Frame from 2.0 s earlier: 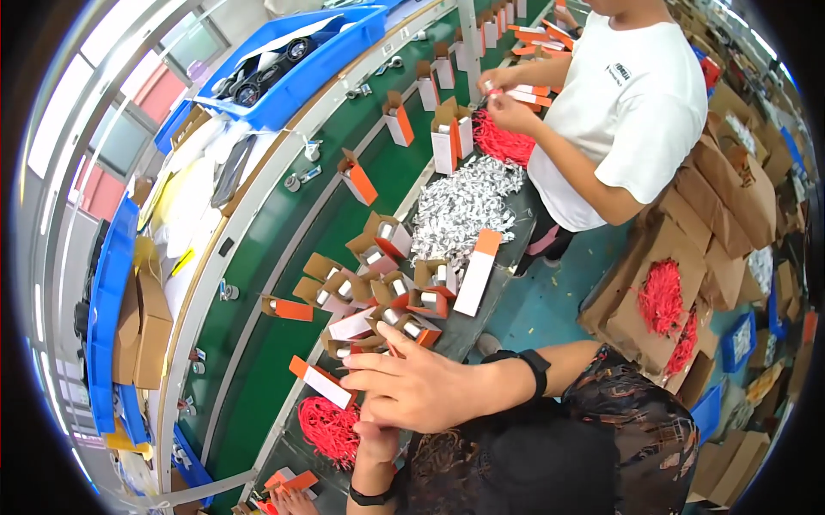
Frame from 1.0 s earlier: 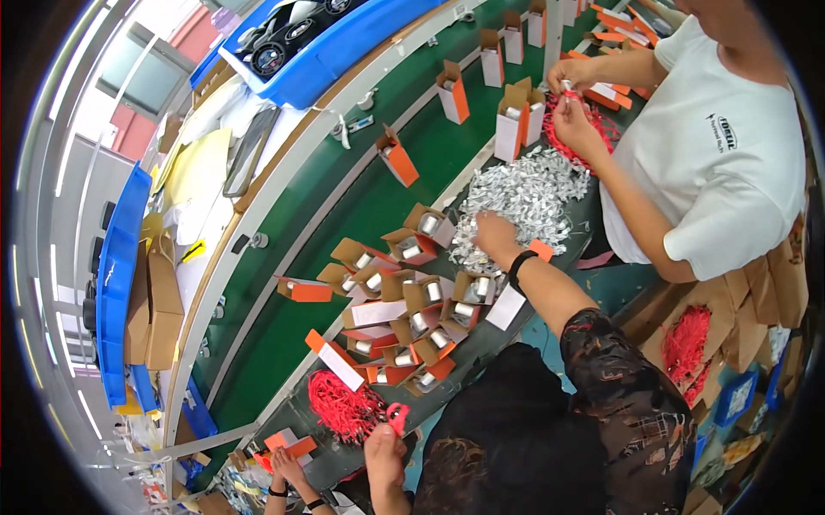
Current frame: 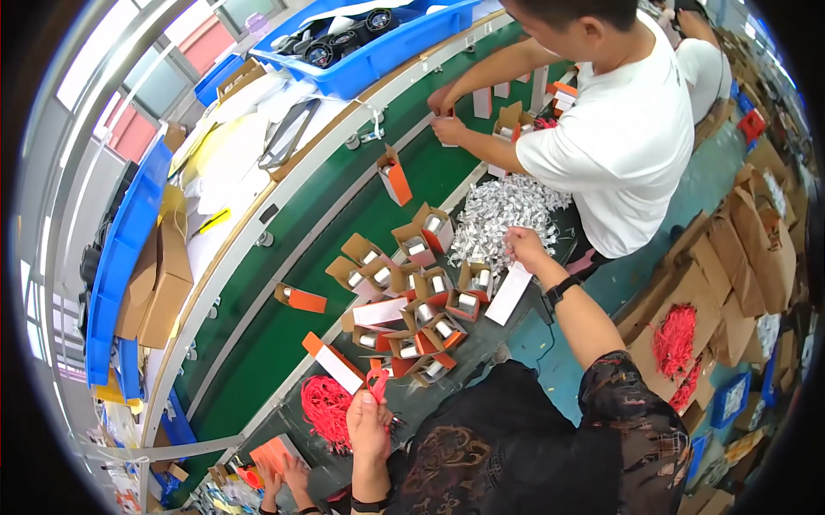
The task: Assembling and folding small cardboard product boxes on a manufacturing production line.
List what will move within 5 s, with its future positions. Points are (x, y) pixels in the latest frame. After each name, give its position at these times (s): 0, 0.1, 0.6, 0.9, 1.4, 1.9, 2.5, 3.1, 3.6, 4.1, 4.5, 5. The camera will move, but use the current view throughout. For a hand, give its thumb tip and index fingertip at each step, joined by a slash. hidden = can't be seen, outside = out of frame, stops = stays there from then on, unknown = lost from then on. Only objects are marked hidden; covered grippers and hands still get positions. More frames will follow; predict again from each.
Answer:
orange and white cardboard box: (334, 363) (334, 363) (334, 363) (334, 363) (334, 363) (334, 363) (334, 363) (334, 363) (337, 357) (337, 417) (348, 422) (370, 442)
red lanyard: (376, 384) (377, 382) (385, 360) (389, 369) (422, 408) (430, 420) (392, 427) (368, 395) (420, 370) (346, 412) (354, 421) (364, 430)
small coiled white cable: (512, 247) (509, 244) (371, 361) (372, 368) (435, 418) (435, 438) (387, 438) (364, 399) (411, 373) (339, 422) hidden hidden
left hand: (364, 393)/(381, 402) (365, 394)/(382, 402) (374, 374)/(390, 381) (382, 380)/(390, 379) (400, 404)/(405, 403) (419, 411)/(417, 406) (377, 413)/(377, 410) (378, 412)/(340, 389) (357, 367)/(334, 372) (357, 417)/(316, 414) (374, 422)/(338, 424) (385, 459)/(374, 409)
right hand: (505, 235)/(504, 231) (506, 235)/(502, 232) (394, 359)/(385, 352) (391, 368)/(383, 360) (446, 408)/(440, 408) (442, 423)/(442, 420) (395, 428)/(391, 422) (379, 388)/(362, 389) (429, 370)/(415, 365) (359, 412)/(343, 412) (377, 448)/(360, 444) (385, 455)/(344, 415)

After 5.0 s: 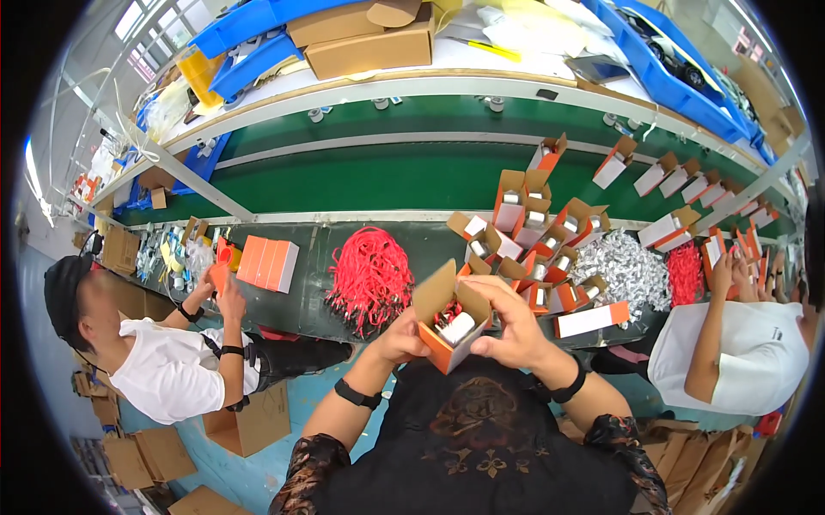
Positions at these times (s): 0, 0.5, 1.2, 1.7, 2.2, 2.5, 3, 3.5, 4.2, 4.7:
orange and white cardboard box: (450, 327) (464, 337) (486, 324) (499, 324) (508, 324) (516, 321) (522, 319) (511, 314) (425, 306) (291, 276)
left hand: (428, 352)/(456, 304) (449, 297)/(474, 287) (493, 328)/(458, 240) (507, 326)/(490, 278) (481, 282)/(481, 262) (493, 275)/(496, 271) (490, 288)/(470, 239) (504, 314)/(505, 267) (461, 353)/(460, 302) (298, 298)/(282, 288)
right hand: (465, 349)/(466, 286) (466, 329)/(463, 299) (503, 312)/(524, 241) (500, 306)/(515, 267) (536, 265)/(518, 269) (541, 239)/(518, 253) (512, 283)/(506, 266) (522, 308)/(513, 277) (463, 282)/(464, 256) (515, 326)/(521, 311)

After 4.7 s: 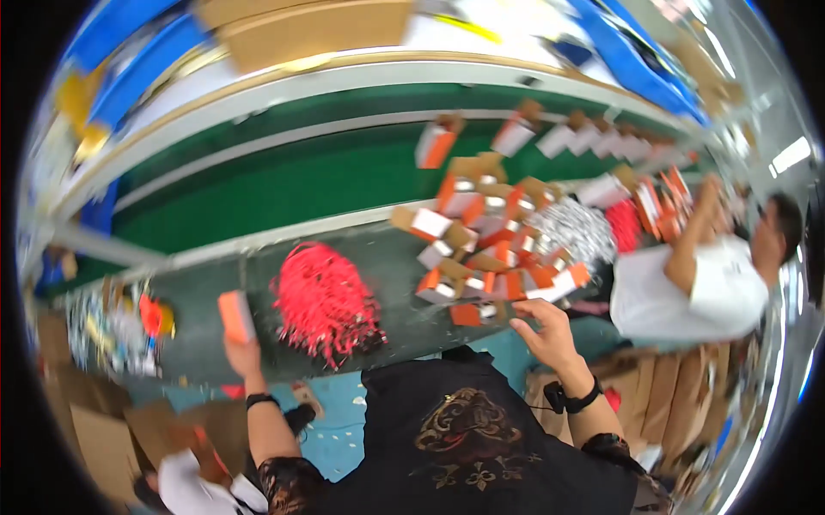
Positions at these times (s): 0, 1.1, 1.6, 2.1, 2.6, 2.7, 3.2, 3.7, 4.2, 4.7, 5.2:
orange and white cardboard box: (236, 317) (193, 322) stops
red lanyard: hidden hidden hidden hidden (297, 288) (304, 303) (478, 338) (501, 295) (435, 293) (460, 308) (496, 261)
small coiled white cable: hidden hidden (579, 245) (597, 268) (573, 266) (563, 269) (468, 323) (463, 298) (456, 271) (508, 279) hidden
left hand: (249, 337)/(228, 331) (409, 376)/(401, 370) (330, 292)/(323, 292) (298, 286)/(290, 282) (271, 309)/(268, 303) (280, 314)/(273, 306) (429, 301)/(423, 235) (447, 310)/(458, 232) (363, 334)/(376, 245) (427, 320)/(426, 300) (453, 303)/(463, 295)
right hand: (515, 323)/(518, 307) (560, 250)/(566, 251) (576, 243)/(574, 247) (603, 266)/(599, 261) (569, 268)/(568, 257) (561, 274)/(559, 256) (477, 365)/(461, 350) (485, 329)/(483, 280) (457, 320)/(445, 305) (506, 325)/(507, 324) (551, 217)/(546, 231)

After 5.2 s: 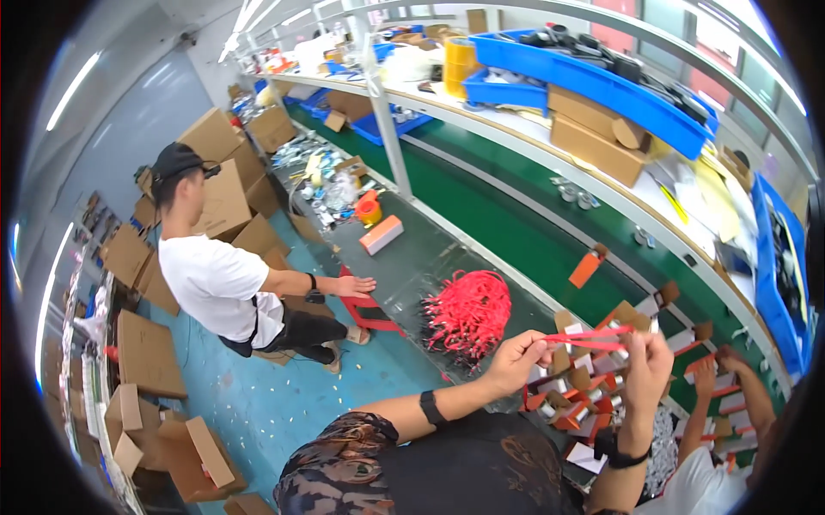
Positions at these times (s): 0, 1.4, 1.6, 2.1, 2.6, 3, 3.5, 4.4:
red lanyard: (586, 339) (582, 361) (581, 371) (592, 381) (558, 391) (573, 373) (573, 377) (580, 357)
small coiled white cable: hidden (578, 375) (578, 384) (612, 358) (546, 394) hidden hidden (578, 356)
left hand: (542, 343)/(551, 350) (585, 366)/(581, 358) (575, 362)/(570, 365) (574, 387)/(577, 397) (566, 370)/(565, 366) (575, 360)/(566, 364) (575, 364)/(571, 367) (567, 361)/(566, 367)
right hand: (636, 334)/(627, 345) (582, 375)/(583, 362) (589, 384)/(593, 377) (608, 381)/(618, 369) (572, 396)/(562, 397) (582, 381)/(582, 376) (578, 385)/(588, 378) (589, 380)/(590, 379)

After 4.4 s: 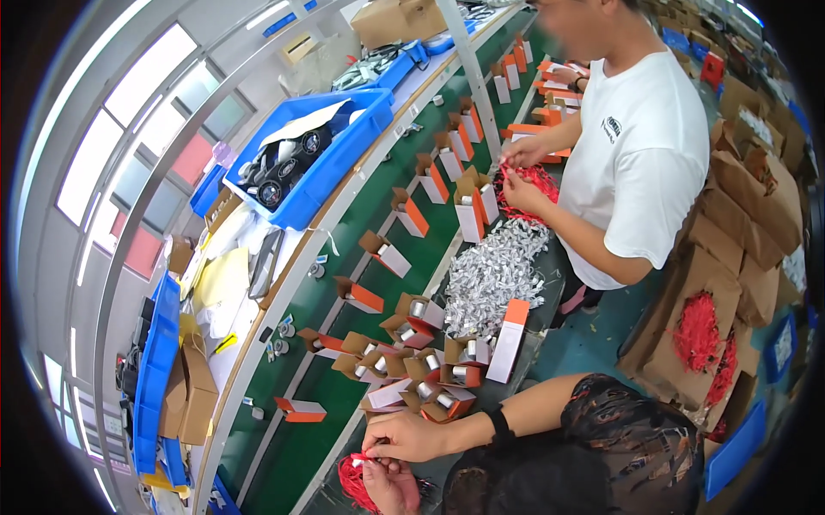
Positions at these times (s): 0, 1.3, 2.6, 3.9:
orange and white cardboard box: (324, 345) (324, 345) (299, 362) (367, 374)
red lanyard: (360, 458) (364, 462) hidden (370, 372)
left hand: (372, 460)/(381, 455) (354, 477)/(358, 472) (324, 329)/(315, 324) (378, 381)/(368, 375)
right hand: (375, 458)/(375, 455) (383, 346)/(380, 327) (505, 404)/(504, 394) (492, 403)/(490, 393)

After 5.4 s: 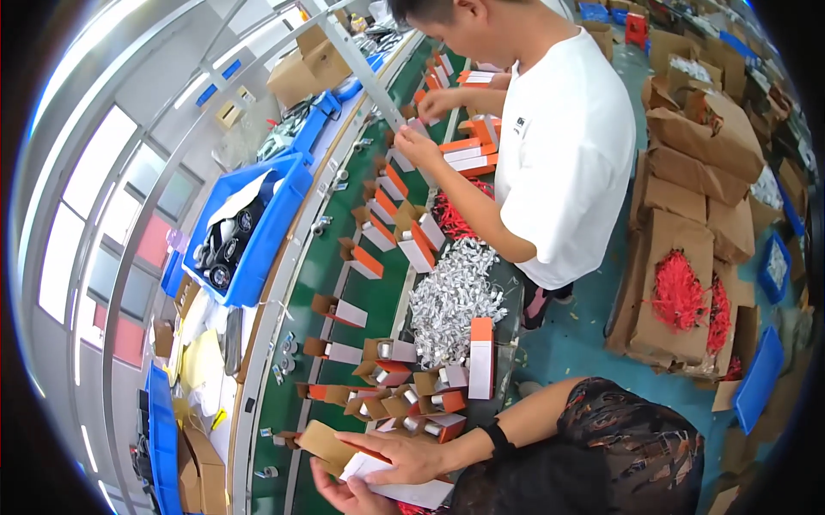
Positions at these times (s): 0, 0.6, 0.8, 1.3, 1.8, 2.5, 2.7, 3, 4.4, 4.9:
orange and white cardboard box: (393, 479) (422, 466) (431, 466) (450, 452) (456, 457) (451, 469) (445, 472) (440, 480) outside hidden
left hand: (355, 478)/(315, 463) (363, 458)/(367, 455) (377, 455)/(377, 452) (399, 447)/(388, 432) (408, 456)/(380, 440) (406, 471)/(385, 464) (403, 478)/(381, 470) (401, 490)/(379, 480) outside/(366, 514) outside
right hand: (369, 481)/(339, 435) (372, 448)/(376, 432) (377, 456)/(382, 448) (400, 440)/(396, 436) (403, 442)/(394, 439) (404, 467)/(382, 456) (403, 473)/(385, 460) (391, 486)/(370, 478) (534, 421)/(520, 414) (453, 449)/(442, 444)

